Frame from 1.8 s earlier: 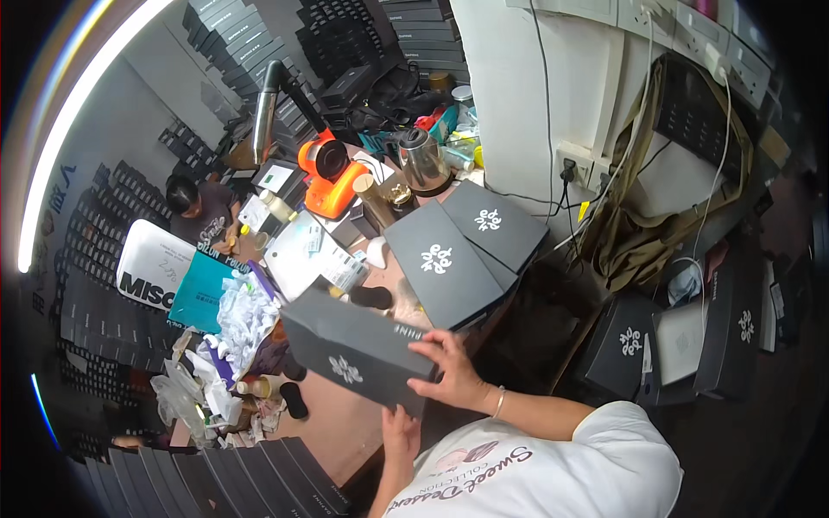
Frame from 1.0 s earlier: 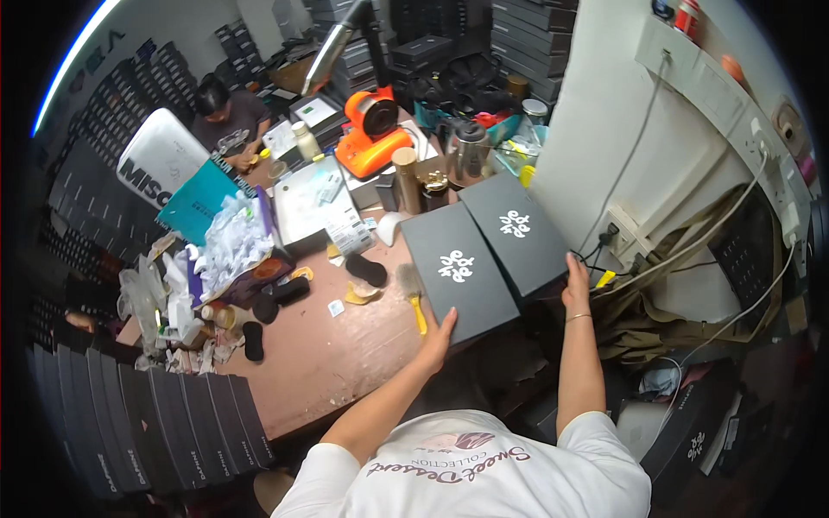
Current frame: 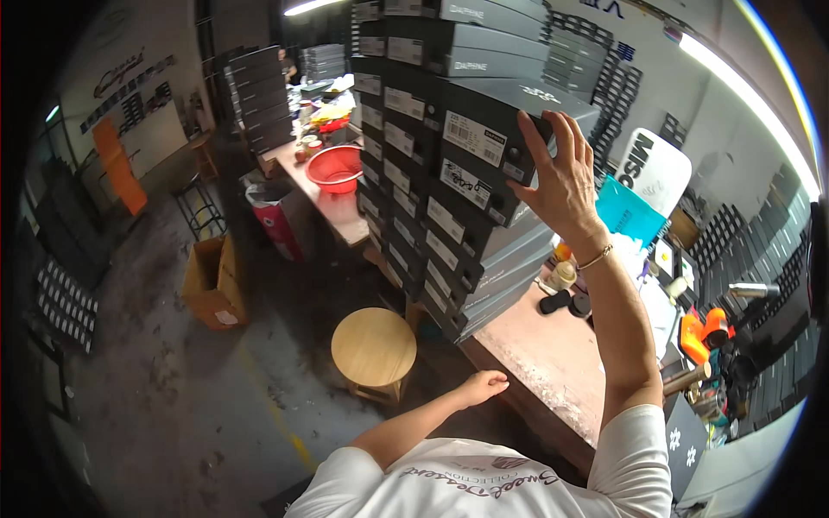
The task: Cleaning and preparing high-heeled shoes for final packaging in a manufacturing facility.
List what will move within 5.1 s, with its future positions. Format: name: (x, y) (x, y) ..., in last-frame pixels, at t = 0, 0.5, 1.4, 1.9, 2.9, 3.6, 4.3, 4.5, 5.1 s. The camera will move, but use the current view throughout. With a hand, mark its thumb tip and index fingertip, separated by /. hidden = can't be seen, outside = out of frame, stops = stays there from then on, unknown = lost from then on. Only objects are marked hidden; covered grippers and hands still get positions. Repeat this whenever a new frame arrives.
dark grey shoe box base: (499, 145) (556, 343) (593, 348) stops
dark grey shoe box lid: (525, 101) (606, 336) (568, 353) (518, 344) (522, 325) stops
beige sandal with clear heel: hidden hidden hidden (596, 370) (614, 354) (596, 349) (591, 348) (594, 342) (584, 345)
small off-white cloth: (625, 378) (625, 378) (625, 378) (625, 378) (625, 378) (625, 378) (616, 379) (621, 370) (606, 332)
left hand: (505, 385)/(505, 378) (528, 287)/(575, 301) (539, 349)/(531, 335) (525, 360)/(535, 341) (602, 328)/(633, 318) (592, 367)/(588, 378) (596, 358)/(592, 365) (598, 355)/(595, 360) (591, 358)/(589, 362)
right hand: (519, 185)/(521, 113) (621, 407)/(651, 393) (580, 371)/(593, 364) (595, 384)/(602, 375) (609, 361)/(601, 361) (615, 348)/(608, 339) (613, 377)/(614, 373) (625, 369)/(622, 362) (606, 334)/(606, 327)

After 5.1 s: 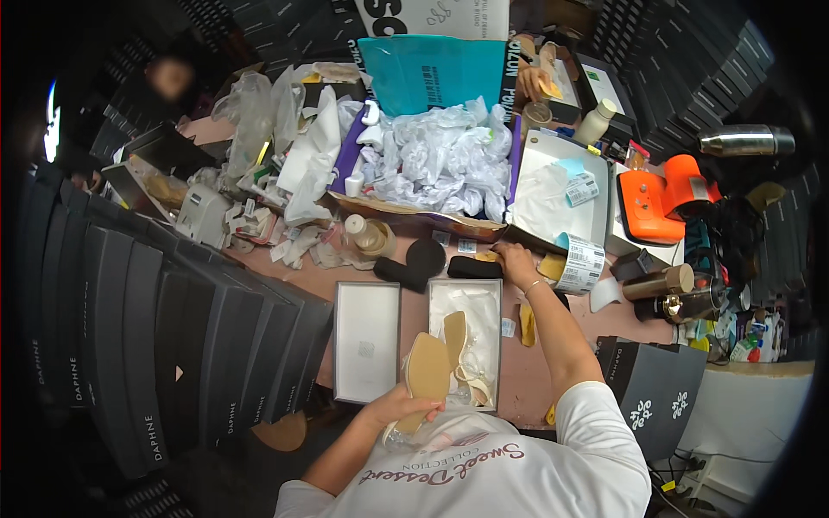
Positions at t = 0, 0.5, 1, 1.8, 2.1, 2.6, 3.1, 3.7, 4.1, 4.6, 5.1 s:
beige sandal with clear heel: (424, 381) (425, 378) (416, 403) (377, 340) (362, 328) (372, 348) (368, 345) (402, 366) (399, 379) (399, 381) (411, 382)
small off-white cloth: (500, 256) (439, 362) (405, 308) (356, 226) (348, 225) (464, 207) (358, 226) (379, 430) (376, 445) (414, 441) (466, 412)
small yellow sponge pad: (487, 256) (442, 354) hidden hidden (352, 217) (357, 217) (361, 217) (385, 426) (380, 439) (415, 444) hidden
clear plastic bottle with white cap: (364, 233) (364, 233) (364, 233) (364, 233) (356, 239) (411, 213) (361, 239) stops
left hand: (439, 401)/(442, 401) (445, 403)/(447, 397) (435, 429)/(434, 424) (402, 356)/(391, 311) (390, 356)/(384, 299) (392, 373)/(397, 324) (386, 359)/(389, 318) (419, 382)/(428, 341) (413, 387)/(418, 350) (416, 393)/(423, 354) (430, 415)/(438, 357)
right hand: (501, 257)/(497, 246) (451, 373)/(449, 361) (418, 387)/(430, 387) (371, 236)/(365, 222) (371, 238)/(351, 219) (459, 205)/(466, 190) (372, 236)/(360, 216) (410, 445)/(397, 436) (410, 451)/(398, 445) (435, 451)/(424, 444) (466, 408)/(468, 401)

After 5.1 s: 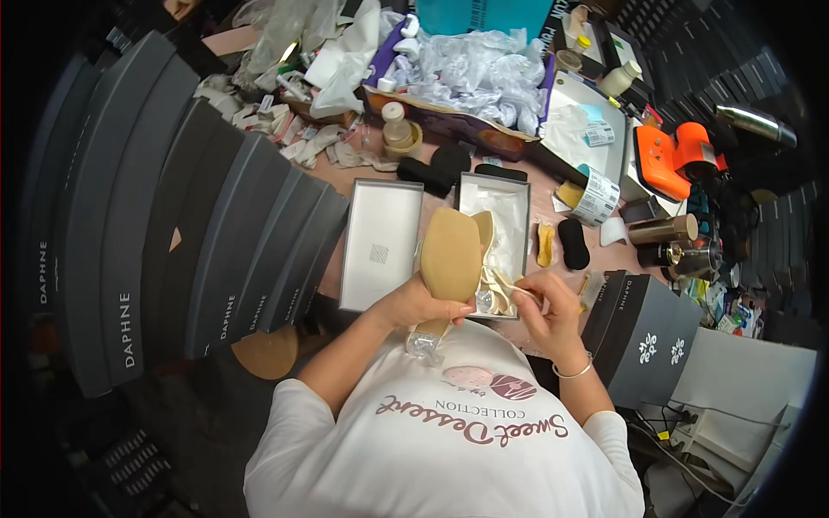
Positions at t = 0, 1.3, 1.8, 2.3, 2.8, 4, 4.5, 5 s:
beige sandal with clear heel: (447, 272) (455, 298) (447, 284) (444, 275) (450, 267) (428, 259) (446, 265) (425, 263)
small off-white cloth: (522, 294) hidden hidden hidden hidden (456, 271) (473, 298) (478, 287)
left hand: (468, 309)/(476, 249) (471, 329)/(472, 317) (467, 321)/(472, 298) (463, 320)/(467, 303) (465, 318)/(468, 307) (458, 284)/(448, 235) (468, 298)/(470, 277) (455, 289)/(451, 246)
right hand: (511, 299)/(515, 291) (449, 239)/(462, 238) (458, 323)/(471, 323) (436, 294)/(448, 289) (426, 271)/(440, 269) (473, 272)/(469, 269) (477, 313)/(478, 280) (490, 277)/(483, 268)

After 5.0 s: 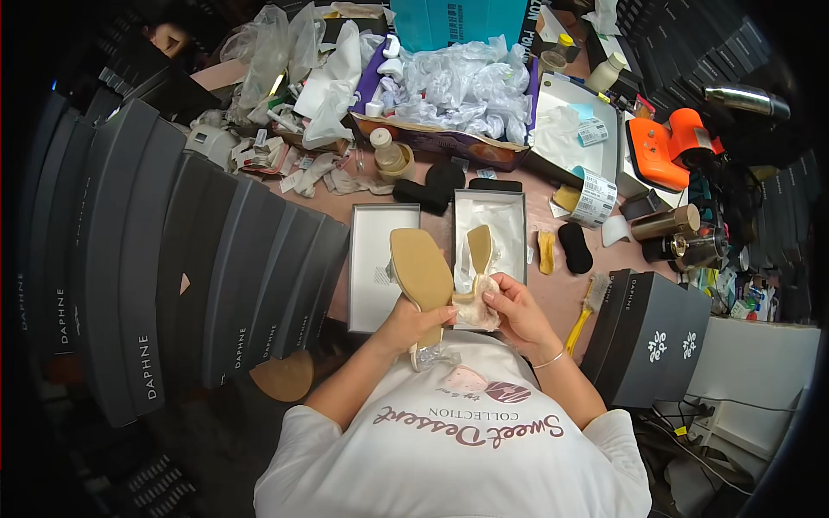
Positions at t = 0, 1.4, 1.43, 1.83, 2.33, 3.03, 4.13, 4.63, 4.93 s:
beige sandal with clear heel: (422, 285) (392, 226) (391, 225) (391, 221) (384, 212) (383, 226) (393, 244) (393, 240) (410, 259)
small off-white cloth: (475, 304) (395, 136) (388, 135) (386, 151) (385, 151) (386, 151) (506, 132) (390, 150) (496, 150)
small yellow sponge pad: hidden (395, 128) (388, 127) (388, 140) (387, 139) (388, 138) (507, 125) (393, 139) hidden
clear plastic bottle with white cap: (386, 150) (386, 150) (386, 150) (381, 160) (382, 159) (382, 159) (441, 129) (384, 158) (389, 153)
left hand: (453, 308)/(446, 266) (408, 243)/(422, 232) (407, 243)/(420, 231) (403, 243)/(418, 228) (396, 224)/(412, 214) (385, 214)/(399, 210) (380, 211)/(400, 215) (403, 236)/(416, 234) (424, 271)/(434, 268)
right hand: (487, 293)/(479, 285) (406, 148)/(392, 128) (403, 149)/(387, 128) (397, 164)/(377, 139) (401, 162)/(374, 138) (397, 162)/(376, 137) (490, 129)/(496, 122) (403, 159)/(384, 135) (497, 153)/(487, 152)

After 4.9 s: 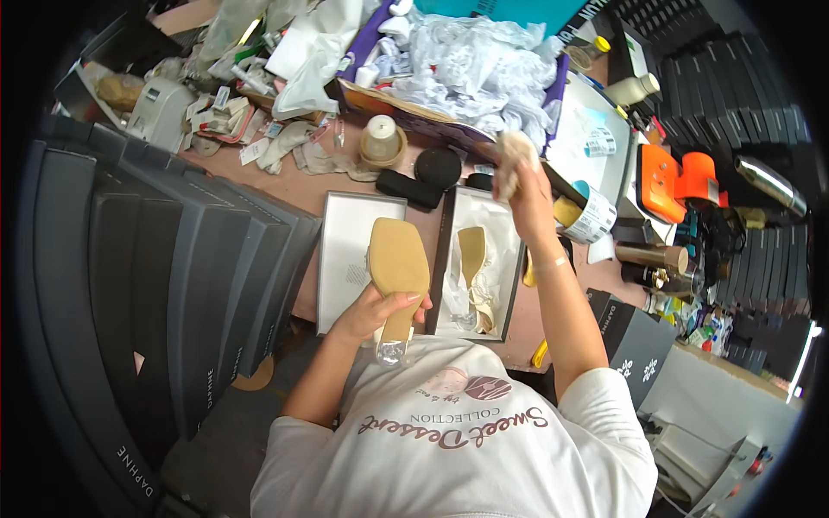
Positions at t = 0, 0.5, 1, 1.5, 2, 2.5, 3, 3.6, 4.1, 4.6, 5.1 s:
beige sandal with clear heel: (398, 278) (431, 304) (424, 303) (436, 302) (435, 292) (432, 298) (434, 305) (426, 305) (431, 315) (434, 313) (432, 307)
beige sandal with clear heel: (473, 269) (469, 263) (510, 282) (516, 303) (507, 305) (511, 312) (502, 321) (493, 323) (510, 323) (506, 316) (507, 314)
small off-white cloth: (513, 159) (464, 277) (509, 307) (509, 342) (506, 322) (503, 334) (501, 334) (495, 327) (497, 357) (499, 350) (500, 349)
left hand: (415, 295)/(424, 290) (447, 320)/(453, 315) (441, 322)/(451, 307) (449, 340)/(458, 271) (453, 316)/(457, 259) (451, 326)/(456, 264) (452, 325)/(457, 268) (441, 310)/(452, 266) (445, 352)/(459, 282) (455, 356)/(464, 284) (453, 347)/(459, 277)
right hand: (514, 164)/(501, 157) (469, 275)/(458, 276) (509, 300)/(494, 301) (514, 338)/(488, 330) (516, 313)/(495, 316) (513, 326)/(490, 328) (511, 326)/(489, 327) (504, 321)/(483, 319) (502, 355)/(482, 348) (503, 345)/(484, 338) (503, 343)/(483, 339)

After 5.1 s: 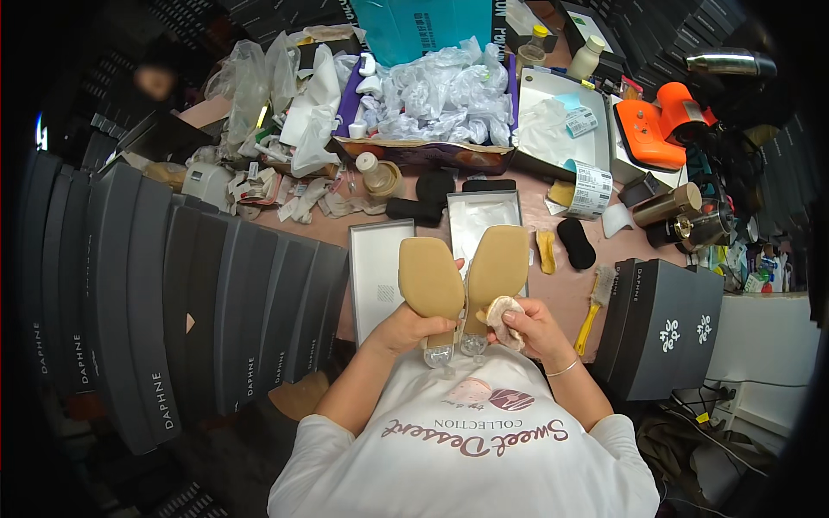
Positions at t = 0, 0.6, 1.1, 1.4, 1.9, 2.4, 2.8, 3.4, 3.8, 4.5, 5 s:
beige sandal with clear heel: (431, 291) (429, 289) (441, 286) (437, 288) (455, 303) (461, 330) (456, 314) (452, 316) (449, 316) (459, 320) (456, 336)
beige sandal with clear heel: (494, 280) (496, 275) (502, 273) (511, 267) (517, 260) stops
small off-white cloth: (505, 321) (500, 317) (518, 311) (517, 289) (464, 325) (468, 279) (445, 320) (559, 240) (497, 315) (455, 333) (454, 317)
small yellow sponge pad: hidden hidden hidden hidden (466, 314) (466, 275) (446, 315) (472, 309) (490, 304) hidden hidden
left hand: (455, 323)/(454, 264) (452, 319)/(455, 264) (460, 319)/(463, 262) (459, 321)/(461, 265) (474, 337)/(483, 321) (477, 358)/(483, 341) (476, 356)/(479, 343) (473, 359)/(481, 302) (470, 355)/(480, 309) (472, 366)/(479, 348) (474, 360)/(476, 346)
right hand: (505, 314)/(487, 315) (501, 317)/(486, 321) (516, 305)/(500, 309) (518, 282)/(505, 286) (488, 329)/(481, 310) (476, 310)/(476, 299) (458, 325)/(460, 315) (552, 242)/(552, 238) (499, 319)/(503, 311) (450, 362)/(451, 351) (445, 321)/(445, 313)

